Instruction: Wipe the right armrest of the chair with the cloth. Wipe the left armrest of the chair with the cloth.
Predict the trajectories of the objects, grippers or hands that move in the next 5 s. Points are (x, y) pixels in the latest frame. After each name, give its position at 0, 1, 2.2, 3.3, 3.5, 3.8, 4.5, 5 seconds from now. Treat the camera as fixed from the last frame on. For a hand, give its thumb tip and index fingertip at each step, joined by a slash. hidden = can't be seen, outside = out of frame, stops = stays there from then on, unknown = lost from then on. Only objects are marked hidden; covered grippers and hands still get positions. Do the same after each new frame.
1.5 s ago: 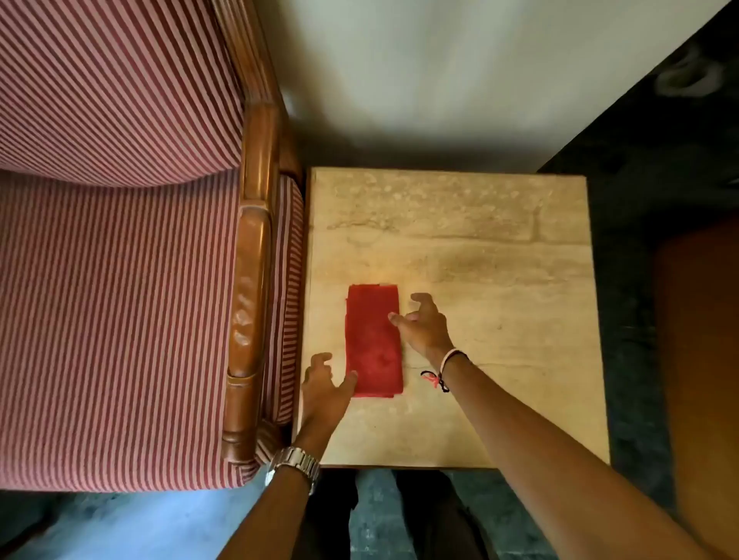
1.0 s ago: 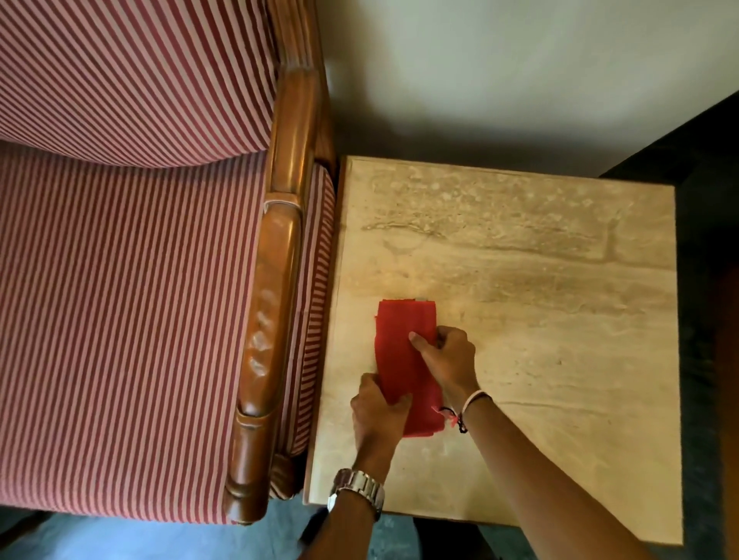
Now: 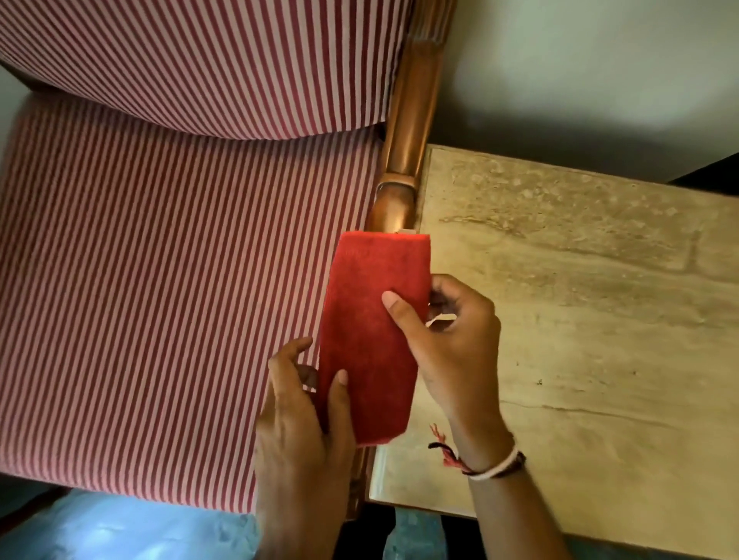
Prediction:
folded red cloth: (372, 335) (374, 289) (364, 357) (367, 290) (360, 331) (373, 266) (360, 289) (336, 260)
left hand: (344, 374)/(317, 340) (303, 332)/(290, 286) (301, 329)/(287, 285) (303, 329)/(291, 285) (303, 331)/(291, 285) (302, 329)/(289, 283) (343, 334)/(354, 318) (329, 317)/(321, 312)
right hand: (389, 286)/(401, 280) (341, 274)/(368, 216) (324, 345)/(353, 285) (338, 283)/(370, 210) (329, 326)/(365, 256) (342, 262)/(375, 194) (413, 256)/(437, 230) (357, 197)/(376, 180)

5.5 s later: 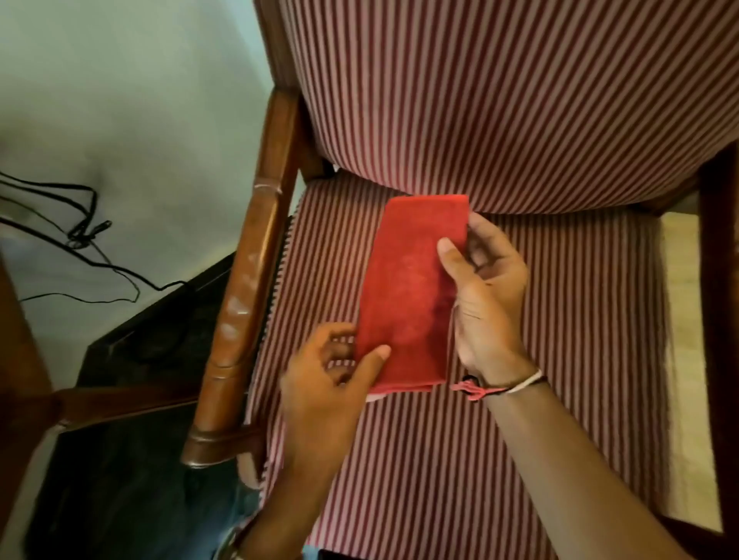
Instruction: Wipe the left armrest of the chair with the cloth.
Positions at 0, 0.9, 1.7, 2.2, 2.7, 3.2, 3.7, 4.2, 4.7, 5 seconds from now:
folded red cloth: (410, 293) (232, 296) (242, 302) (246, 292) (245, 293) (246, 290) (247, 293) (246, 285) (257, 254) (239, 313)
left hand: (387, 349)/(364, 331) (271, 289)/(250, 235) (284, 301)/(274, 236) (283, 298)/(275, 228) (281, 299)/(279, 236) (280, 295)/(279, 231) (283, 296)/(279, 231) (283, 283)/(262, 216) (290, 257)/(267, 186) (285, 308)/(258, 245)
right hand: (442, 246)/(458, 219) (330, 350)/(350, 312) stops

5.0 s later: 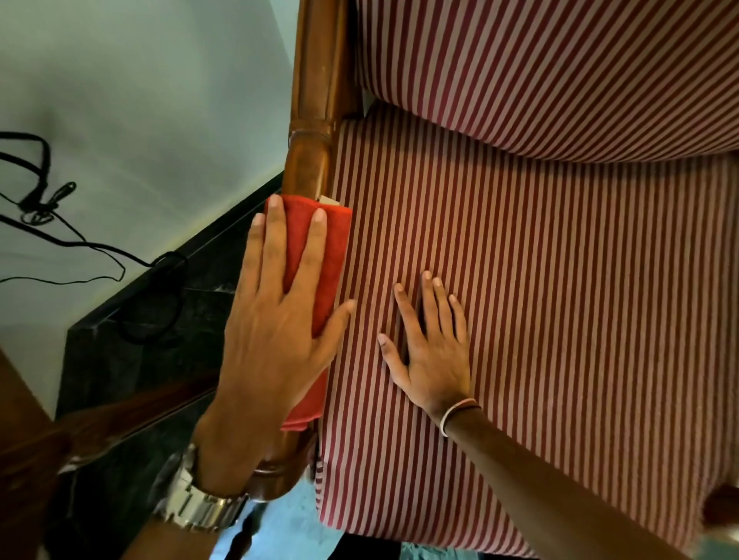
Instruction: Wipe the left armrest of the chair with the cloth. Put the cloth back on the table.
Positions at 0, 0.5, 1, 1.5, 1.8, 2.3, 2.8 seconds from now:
folded red cloth: (297, 312) (287, 311) (379, 326) outside outside outside outside
left hand: (353, 301)/(312, 218) (266, 389)/(256, 368) (377, 380)/(345, 391) outside/(713, 463) outside outside outside
right hand: (385, 332)/(404, 287) (298, 235)/(330, 219) (378, 251)/(402, 236) outside outside outside outside

